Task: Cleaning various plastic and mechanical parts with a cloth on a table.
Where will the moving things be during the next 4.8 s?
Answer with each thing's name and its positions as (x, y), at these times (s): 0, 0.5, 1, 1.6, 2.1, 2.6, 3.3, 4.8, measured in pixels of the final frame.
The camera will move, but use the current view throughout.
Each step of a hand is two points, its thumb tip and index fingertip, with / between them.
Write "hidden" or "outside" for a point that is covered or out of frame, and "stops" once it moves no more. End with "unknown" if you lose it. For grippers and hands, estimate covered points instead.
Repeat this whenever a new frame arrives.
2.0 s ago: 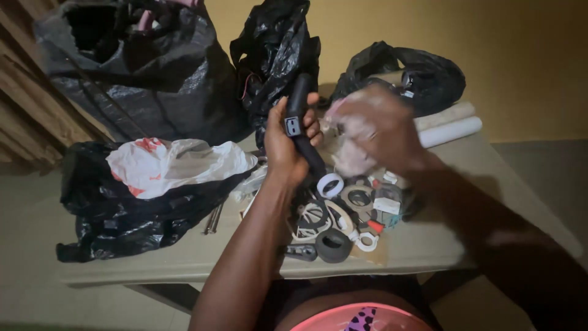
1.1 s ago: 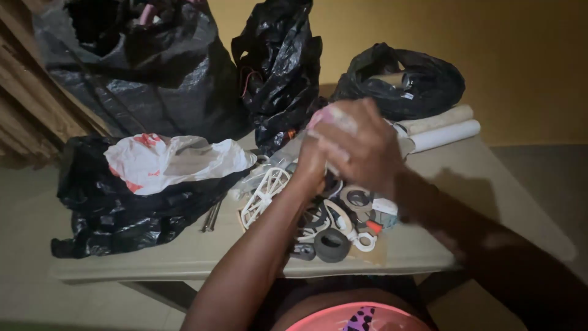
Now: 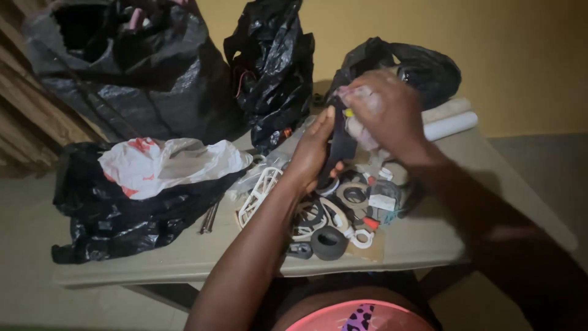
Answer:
black plastic handle: (339, 141) (345, 147) (350, 154) (327, 136) (308, 121) (300, 106) (307, 135) hidden
pink cloth: (363, 112) (333, 132) (379, 99) (328, 116) (331, 144) (323, 157) (329, 142) (329, 133)
left hand: (331, 112)/(346, 113) (330, 131)/(341, 128) (343, 116)/(368, 136) (325, 126)/(325, 126) (292, 104)/(303, 108) (313, 105)/(303, 99) (294, 105)/(316, 93) (308, 121)/(326, 112)
right hand: (349, 100)/(353, 87) (316, 153)/(309, 131) (367, 82)/(366, 73) (310, 149)/(314, 106) (311, 147)/(312, 117) (312, 147)/(309, 120) (325, 139)/(322, 110) (318, 147)/(315, 128)

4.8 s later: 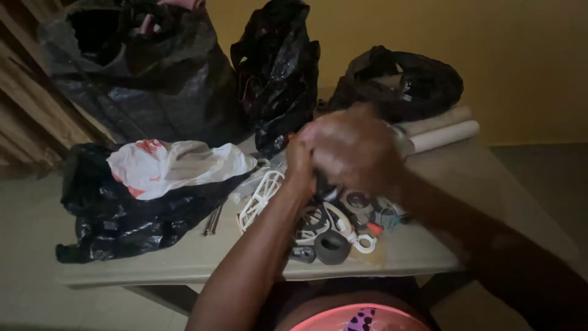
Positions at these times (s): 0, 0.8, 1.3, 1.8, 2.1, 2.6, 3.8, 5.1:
black plastic handle: hidden (338, 122) (336, 135) (334, 147) (333, 154) (321, 146) (287, 134) (322, 121)
pink cloth: (333, 143) (325, 164) (335, 158) (335, 161) (357, 138) (357, 142) (337, 175) (393, 177)
left hand: (311, 130)/(329, 122) (288, 112)/(332, 115) (300, 114)/(333, 122) (302, 118)/(336, 123) (336, 122)/(344, 126) (317, 119)/(322, 113) (263, 109)/(294, 125) (324, 112)/(336, 114)
right hand: (321, 156)/(319, 138) (308, 174)/(307, 148) (324, 150)/(320, 130) (324, 152)/(321, 136) (341, 123)/(342, 111) (365, 108)/(379, 126) (315, 166)/(312, 155) (370, 129)/(373, 121)

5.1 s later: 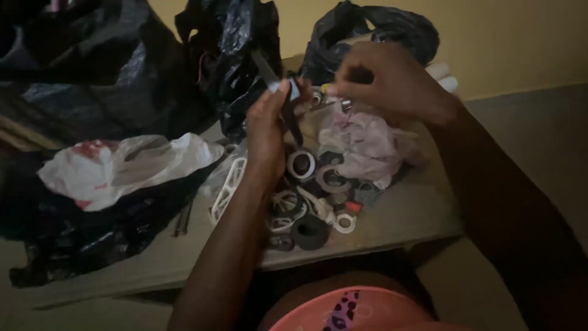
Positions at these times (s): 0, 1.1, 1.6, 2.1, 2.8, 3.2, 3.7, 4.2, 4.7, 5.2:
black plastic handle: (285, 94) (345, 35) (342, 19) (332, 31) (338, 21) (342, 35) (318, 69) (300, 84) (296, 100) (294, 110)
clear plastic sleeve: (225, 170) (278, 84) (274, 107) (240, 103) (237, 88) (266, 87) (289, 93) (280, 90) (286, 102) (281, 110)
left hand: (284, 83)/(300, 84) (277, 111)/(263, 93) (301, 104)/(291, 89) (209, 80)/(235, 69) (285, 93)/(266, 88) (287, 102)/(254, 78) (301, 105)/(284, 94) (294, 104)/(280, 94) (295, 103)/(283, 100) (282, 119)/(278, 96)
right hand: (339, 97)/(342, 87) (337, 53)/(345, 32) (363, 30)/(344, 55) (347, 44)/(335, 66) (355, 40)/(350, 42) (365, 51)/(371, 30) (334, 88)/(333, 52) (332, 91)/(326, 72) (334, 90)/(324, 88) (326, 105)/(315, 92)

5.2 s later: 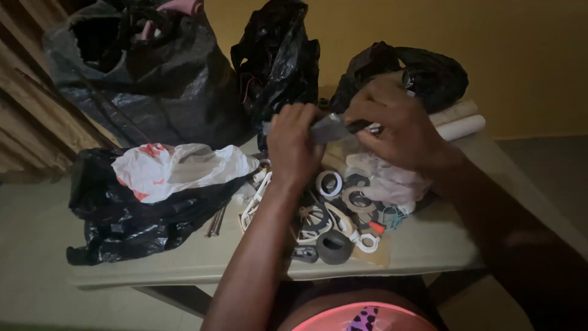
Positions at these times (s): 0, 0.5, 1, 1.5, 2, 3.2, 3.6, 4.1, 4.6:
black plastic handle: (333, 130) (334, 129) (338, 108) (308, 132) (300, 131) (330, 98) (326, 101) (336, 98) (301, 128)
clear plastic sleeve: (323, 129) (267, 119) (305, 81) (270, 80) (253, 84) (327, 61) (321, 57) (318, 61) (273, 100)
left hand: (319, 138)/(319, 117) (324, 135)/(324, 117) (297, 103)/(307, 116) (284, 102)/(310, 108) (262, 103)/(295, 94) (314, 109)/(305, 107) (307, 109)/(305, 106) (344, 123)/(337, 119) (278, 103)/(296, 99)
right hand: (361, 128)/(354, 116) (332, 143)/(338, 120) (339, 129)/(347, 103) (318, 154)/(322, 121) (322, 153)/(333, 140) (341, 120)/(353, 106) (343, 126)/(351, 108) (345, 122)/(353, 102) (315, 161)/(327, 134)

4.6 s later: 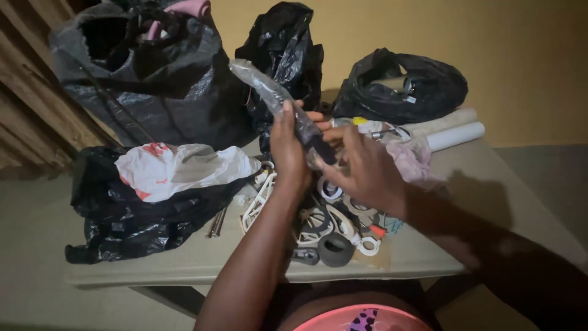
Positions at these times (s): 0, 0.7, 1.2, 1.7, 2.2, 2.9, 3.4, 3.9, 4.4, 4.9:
black plastic handle: (305, 131) (321, 131) (302, 120) (311, 112) (303, 124) (300, 117) (306, 114) (314, 108) (312, 104) (295, 129)
clear plastic sleeve: (278, 103) (290, 101) (273, 81) (306, 76) (296, 87) (293, 96) (307, 93) (316, 90) (315, 83) (288, 120)
left hand: (283, 106)/(301, 103) (311, 109)/(320, 109) (281, 106)/(308, 102) (319, 112)/(349, 130) (296, 106)/(315, 104) (314, 110)/(324, 123) (329, 116)/(348, 126) (325, 110)/(355, 133) (319, 107)/(337, 95) (290, 103)/(301, 113)
right hand: (319, 164)/(331, 138) (338, 153)/(334, 132) (327, 146)/(335, 133) (329, 145)/(333, 129) (324, 151)/(326, 162) (326, 149)/(328, 169) (328, 147)/(322, 165) (331, 140)/(330, 161) (328, 142)/(329, 138) (311, 175)/(334, 156)

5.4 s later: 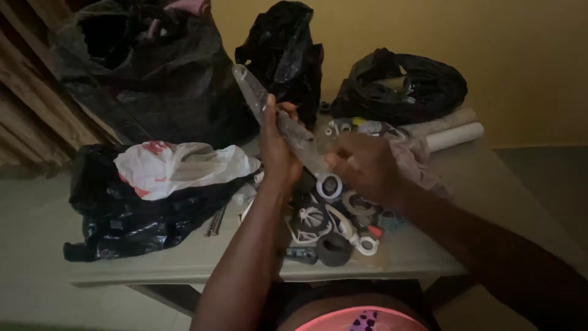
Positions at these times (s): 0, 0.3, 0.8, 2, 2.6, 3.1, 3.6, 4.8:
black plastic handle: (287, 127) (290, 124) (287, 124) (336, 106) (350, 107) (341, 108) (268, 50) (129, 37)
clear plastic sleeve: (283, 124) (286, 120) (284, 119) (336, 106) (356, 104) (345, 108) (268, 48) (125, 32)
left hand: (268, 101)/(287, 112) (280, 98)/(299, 115) (284, 100)/(298, 116) (306, 103)/(312, 103) (352, 130)/(347, 142) (338, 123)/(340, 124) (237, 40)/(251, 72) (130, 57)/(105, 13)
right hand: (331, 160)/(339, 158) (320, 161)/(318, 144) (312, 177)/(323, 140) (371, 110)/(370, 98) (394, 80)/(395, 81) (359, 108)/(356, 93) (308, 64)/(295, 28) (161, 47)/(150, 48)

